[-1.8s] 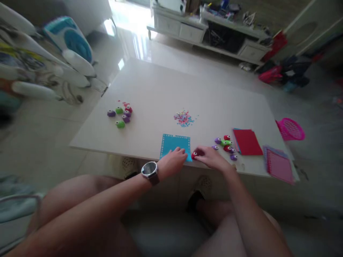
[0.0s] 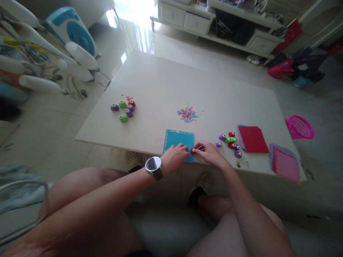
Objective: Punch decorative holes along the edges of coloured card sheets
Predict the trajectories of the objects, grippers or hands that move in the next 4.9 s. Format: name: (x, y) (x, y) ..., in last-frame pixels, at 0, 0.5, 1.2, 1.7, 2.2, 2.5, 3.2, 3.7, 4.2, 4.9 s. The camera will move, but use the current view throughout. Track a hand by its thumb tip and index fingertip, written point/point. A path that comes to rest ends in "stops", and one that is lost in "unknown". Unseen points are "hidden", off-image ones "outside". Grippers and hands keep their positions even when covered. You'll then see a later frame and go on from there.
red craft punch: (193, 151) (193, 151) (193, 151) (202, 148) (210, 148) (210, 148) (211, 148) (209, 148) (191, 145) hidden
left hand: (184, 158)/(187, 159) (188, 151)/(183, 153) (195, 150)/(183, 149) (184, 154)/(182, 150) (182, 153)/(180, 151) (181, 153)/(180, 151) (183, 151)/(182, 150) (186, 148)/(187, 147) (193, 146)/(189, 143) (158, 126)/(162, 125)
right hand: (193, 150)/(193, 151) (192, 151)/(196, 150) (191, 151)/(196, 151) (202, 150)/(200, 150) (213, 147)/(208, 147) (209, 150)/(201, 151) (215, 147)/(212, 143) (211, 148)/(208, 147) (193, 148)/(189, 144) (194, 145)/(192, 144)

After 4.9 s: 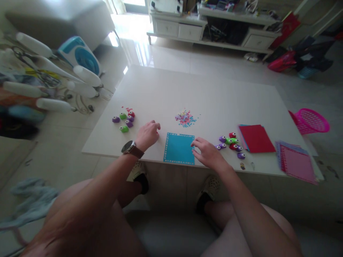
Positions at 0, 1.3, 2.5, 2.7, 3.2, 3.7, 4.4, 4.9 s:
purple craft punch: (220, 147) (203, 153) (198, 153) (197, 154) (196, 155) (194, 155) (194, 155) (200, 152)
left hand: (157, 134)/(160, 132) (182, 162)/(187, 162) (183, 159)/(186, 162) (183, 160)/(186, 162) (186, 159)/(185, 158) (185, 158)/(184, 157) (196, 153)/(185, 156) (190, 156)/(185, 156)
right hand: (193, 150)/(191, 149) (207, 155)/(202, 153) (199, 156)/(199, 156) (199, 158)/(199, 157) (197, 159)/(197, 154) (193, 155)/(196, 155) (190, 155)/(198, 154) (199, 152)/(203, 152)

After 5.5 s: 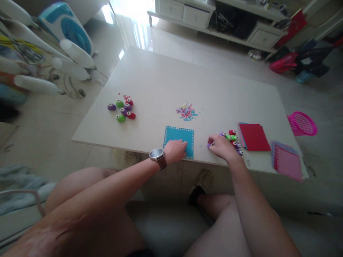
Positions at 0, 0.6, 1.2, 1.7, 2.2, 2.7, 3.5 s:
left hand: (184, 151)/(183, 150) (185, 152)/(184, 149) (184, 151)/(184, 150) (184, 152)/(184, 150) (184, 152)/(183, 151) (187, 147)/(186, 147) (152, 125)/(155, 123)
right hand: (212, 146)/(208, 145) (207, 145)/(199, 135) (209, 143)/(202, 137) (207, 138)/(201, 128) (209, 139)/(205, 133) (208, 145)/(204, 141) (181, 153)/(176, 149)

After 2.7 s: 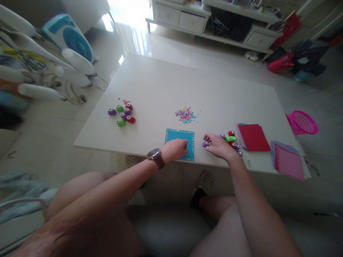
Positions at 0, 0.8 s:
left hand: (187, 149)/(186, 150) (151, 128)/(154, 126)
right hand: (208, 147)/(203, 142) (181, 155)/(175, 151)

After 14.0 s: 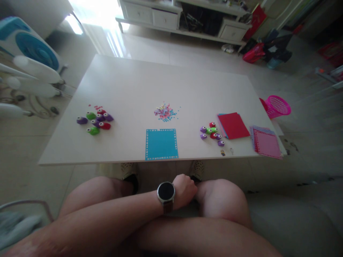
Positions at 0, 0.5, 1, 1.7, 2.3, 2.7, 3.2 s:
purple craft punch: (221, 143) (221, 143) (221, 143) (218, 142) (189, 149) (184, 150) (183, 150)
left hand: (190, 192)/(189, 196) (191, 190)/(187, 193) (186, 166)/(183, 170) (173, 151)/(174, 146) (167, 156)/(171, 158) stops

